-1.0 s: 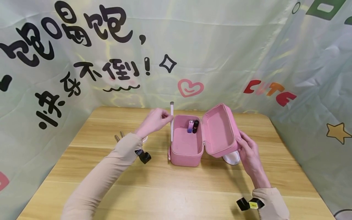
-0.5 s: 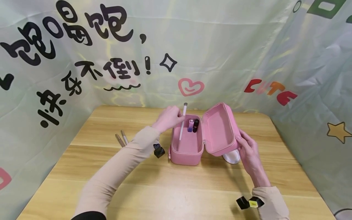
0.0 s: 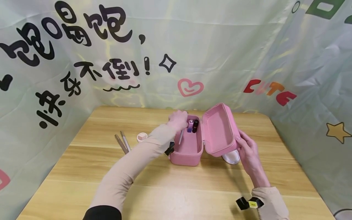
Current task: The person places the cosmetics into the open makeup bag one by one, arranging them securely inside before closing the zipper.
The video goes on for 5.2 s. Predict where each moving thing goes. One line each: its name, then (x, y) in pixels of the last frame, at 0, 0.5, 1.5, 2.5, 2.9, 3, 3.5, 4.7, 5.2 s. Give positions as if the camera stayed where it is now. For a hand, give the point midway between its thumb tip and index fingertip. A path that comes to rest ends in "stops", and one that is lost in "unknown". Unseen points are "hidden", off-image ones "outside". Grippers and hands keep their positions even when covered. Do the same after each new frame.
left hand: (189, 122) (190, 125) (191, 131) (193, 129) (171, 116) (160, 116) (133, 129) (128, 136) (128, 141)

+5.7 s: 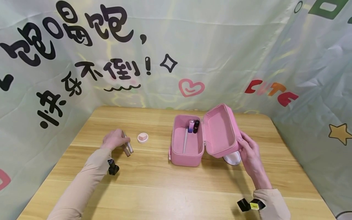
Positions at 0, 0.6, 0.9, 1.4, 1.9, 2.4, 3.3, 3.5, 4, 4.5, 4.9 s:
silver-pink cosmetic pen: (128, 142) (128, 140) (128, 138) (128, 134) (132, 130) (141, 124) (159, 118) (163, 117) (174, 120) (182, 125) (179, 136)
left hand: (128, 142) (129, 142) (128, 141) (129, 137) (132, 133) (144, 125) (162, 119) (166, 119) (174, 121) (187, 125) (187, 126)

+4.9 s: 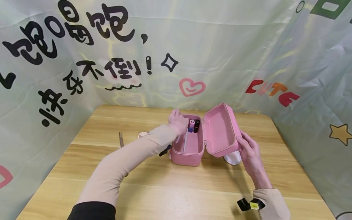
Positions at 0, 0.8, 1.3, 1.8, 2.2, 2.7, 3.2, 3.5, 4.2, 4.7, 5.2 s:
silver-pink cosmetic pen: (179, 136) hidden hidden (182, 144) (183, 139) stops
left hand: (188, 125) (188, 127) (188, 129) (188, 130) (184, 121) (139, 115) (114, 120) (114, 131) (118, 144) (120, 146) (120, 147)

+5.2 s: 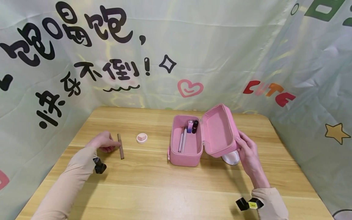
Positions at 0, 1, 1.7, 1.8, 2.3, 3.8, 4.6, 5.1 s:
brown eyebrow pencil: (120, 146) (124, 144) (130, 136) (133, 135) (140, 127) (169, 120) (180, 124) (181, 128)
left hand: (118, 148) (126, 147) (133, 136) (135, 135) (143, 129) (172, 123) (182, 126) (182, 129)

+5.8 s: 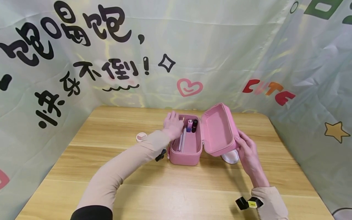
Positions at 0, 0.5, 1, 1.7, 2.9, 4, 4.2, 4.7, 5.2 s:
brown eyebrow pencil: (179, 133) hidden hidden hidden (177, 140) stops
left hand: (183, 129) (184, 130) (185, 129) (185, 131) (143, 130) (144, 139) stops

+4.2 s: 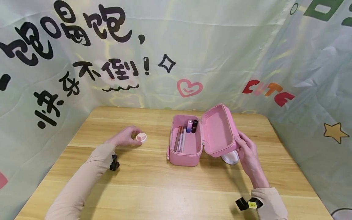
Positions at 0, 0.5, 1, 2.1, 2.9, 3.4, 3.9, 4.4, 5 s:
small round blush pot: (141, 137) (141, 138) (143, 137) (153, 125) (169, 122) (183, 125) (190, 128) (191, 132) (191, 138)
left hand: (144, 139) (144, 140) (146, 139) (155, 127) (172, 124) (186, 126) (193, 130) (192, 134) (193, 139)

